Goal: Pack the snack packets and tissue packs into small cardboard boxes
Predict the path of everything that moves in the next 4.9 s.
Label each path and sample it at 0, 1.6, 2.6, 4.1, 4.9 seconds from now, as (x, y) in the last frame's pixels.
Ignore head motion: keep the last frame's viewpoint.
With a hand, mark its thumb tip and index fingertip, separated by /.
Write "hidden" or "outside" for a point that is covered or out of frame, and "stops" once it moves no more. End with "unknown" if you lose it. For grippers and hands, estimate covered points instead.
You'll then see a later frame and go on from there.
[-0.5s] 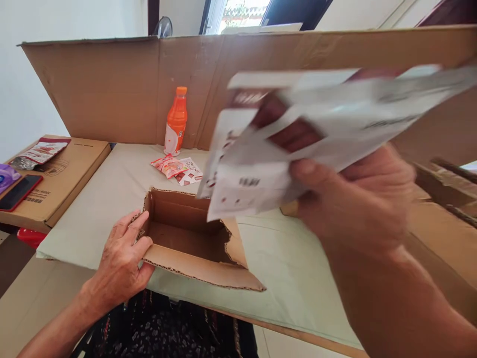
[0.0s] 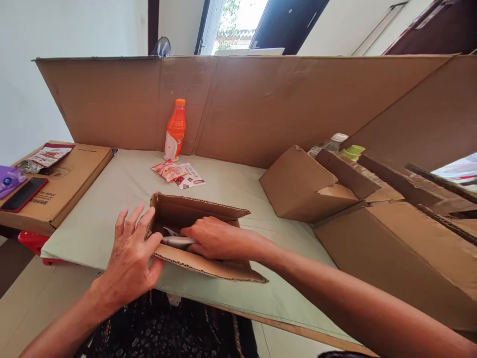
small cardboard box: (201, 239) (203, 247) (207, 247) (207, 238) (213, 230)
white Super Meal pouches: (176, 240) (206, 238) stops
pink and red snack packet: (168, 171) hidden (191, 233) hidden hidden
white Super Meal pouch: (189, 176) (189, 176) (189, 176) (196, 214) (198, 218)
left hand: (153, 251)/(162, 243) (174, 275)/(186, 257) (171, 276)/(184, 256) (176, 267)/(189, 243) (176, 271)/(201, 243)

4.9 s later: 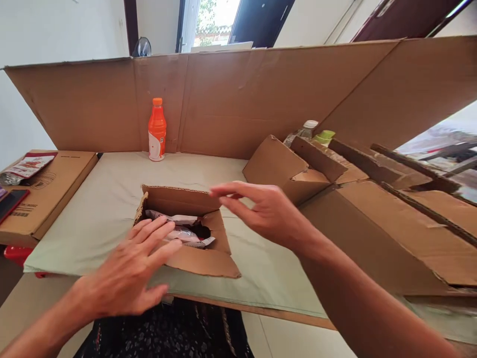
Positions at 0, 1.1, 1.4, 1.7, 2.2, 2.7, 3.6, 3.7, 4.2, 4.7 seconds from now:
small cardboard box: (186, 231) (177, 229) (172, 234) (155, 218) (288, 245) (326, 220) (317, 223) stops
left hand: (156, 275)/(178, 244) (147, 236)/(154, 216) (138, 250)/(148, 227) (126, 235)/(133, 213) (237, 214)/(259, 206) (284, 239)/(290, 219) (209, 323)/(212, 305) (195, 277)/(198, 261) (173, 263)/(176, 246) (220, 301)/(241, 282)
right hand: (216, 200)/(203, 195) (216, 250)/(204, 222) (210, 253)/(201, 217) (188, 233)/(181, 204) (324, 284)/(357, 257) (338, 253)/(413, 238) (268, 305)/(260, 283) (267, 304)/(259, 283) (274, 294)/(262, 282) (357, 250)/(385, 224)

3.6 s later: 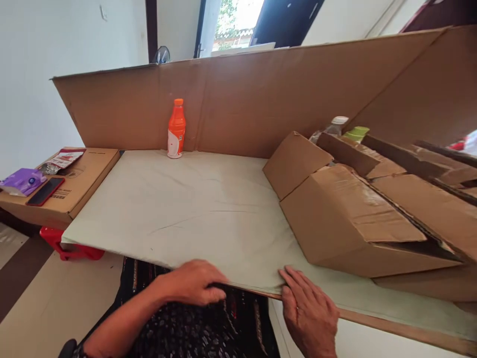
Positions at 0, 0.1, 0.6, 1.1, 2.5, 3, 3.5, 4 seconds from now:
small cardboard box: (350, 224) (350, 224) (350, 224) (350, 224) (231, 229) (233, 231) (197, 213) (198, 215)
white Super Meal pouches: hidden hidden hidden hidden (216, 213) (246, 178) (212, 150) (201, 176)
pink and red snack packet: hidden hidden hidden hidden hidden hidden (185, 210) (177, 221)
left hand: (224, 299)/(227, 285) (211, 259)/(214, 246) (189, 248)/(192, 233) (235, 279)/(258, 262) (215, 237)/(231, 235) (207, 218)/(213, 226) (174, 218)/(182, 221) (170, 225)/(182, 221)
right hand: (286, 293)/(277, 272) (284, 292)/(276, 273) (292, 279)/(280, 268) (383, 236)/(417, 211) (237, 226)/(226, 209) (269, 187)/(280, 200) (228, 155)/(228, 161) (198, 230)/(196, 228)

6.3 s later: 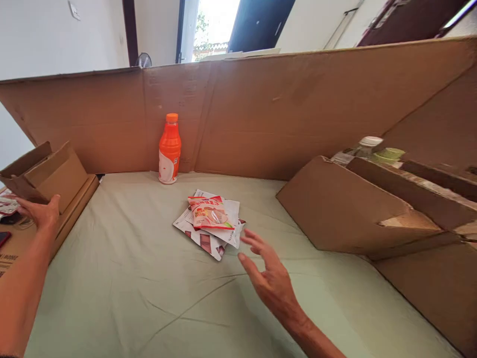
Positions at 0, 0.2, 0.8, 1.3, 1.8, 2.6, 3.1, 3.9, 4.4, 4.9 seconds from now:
small cardboard box: (48, 177) (60, 177) stops
small cardboard box: (347, 207) (347, 207) (453, 186) (475, 232) outside outside (260, 342) hidden hidden hidden
red snack packet with white pouches: hidden hidden hidden (352, 208) (352, 208) (244, 311) (329, 193) (214, 214) (220, 209) (220, 209)
small cardboard box: (432, 293) (432, 293) (432, 293) (432, 293) (432, 293) (432, 293) (432, 293) (432, 293) outside (362, 340)
left hand: (68, 189)/(51, 182) (132, 222)/(113, 203) (186, 235)/(185, 227) (202, 246)/(198, 224) outside outside/(211, 265) outside/(158, 277) unknown
right hand: (243, 251)/(239, 237) (228, 228)/(232, 212) (350, 190)/(390, 160) (389, 246)/(365, 237) outside/(337, 349) (284, 332)/(292, 353) (392, 201)/(392, 207) (250, 231)/(246, 227) outside outside

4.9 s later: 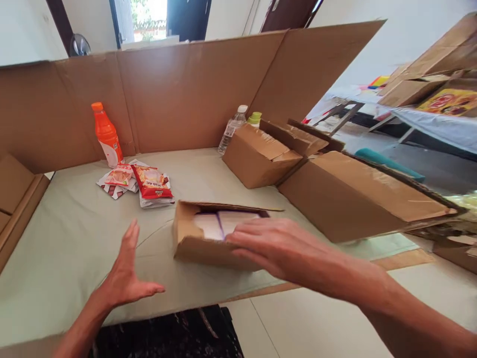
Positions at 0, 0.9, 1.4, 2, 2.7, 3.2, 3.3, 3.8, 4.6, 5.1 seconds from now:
small cardboard box: (220, 235) (210, 263) (210, 260) (199, 258) (10, 221) (45, 172) stops
purple tissue packs: (224, 224) (194, 254) (195, 254) (244, 137) (131, 215) (124, 209) (124, 209) (129, 197) stops
small cardboard box: (259, 156) (259, 156) (259, 156) (259, 156) (259, 156) (259, 156) (246, 153) (248, 177) (230, 235) (235, 248)
red and clear snack packets: hidden hidden hidden hidden hidden hidden hidden hidden (230, 240) (218, 245)
left hand: (159, 284)/(136, 226) (176, 303)/(148, 232) (178, 304)/(149, 232) (161, 308)/(133, 238) (29, 242)/outside (57, 180)/(9, 186) (65, 190)/(24, 189) (143, 214)/(122, 195) (200, 281)/(178, 212) (202, 279)/(181, 216)
right hand: (235, 243)/(240, 252) (204, 268)/(178, 243) (198, 266)/(171, 252) (240, 135)/(233, 120) (117, 194)/(115, 189) (234, 154)/(240, 145) (242, 142)/(254, 136) (257, 173)/(254, 170) (250, 248)/(226, 220) (219, 245)/(213, 240)

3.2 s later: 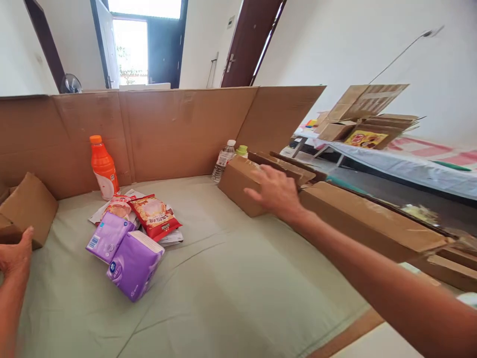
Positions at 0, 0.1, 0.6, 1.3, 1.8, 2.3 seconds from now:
purple tissue packs: (125, 252) (125, 252) (131, 237) (137, 237) stops
small cardboard box: (246, 185) (253, 185) (287, 214) (322, 311) (316, 334) hidden
red and clear snack packets: hidden hidden hidden (278, 302) (255, 303) (263, 278)
left hand: (42, 220)/outside (52, 235)/outside (151, 261)/(124, 236) outside/(200, 259) outside/(203, 264) unknown
right hand: (243, 188)/(246, 178) (248, 176)/(255, 170) (271, 208)/(266, 204) (310, 316)/(262, 271) (256, 304)/(244, 295) (274, 282)/(263, 275)

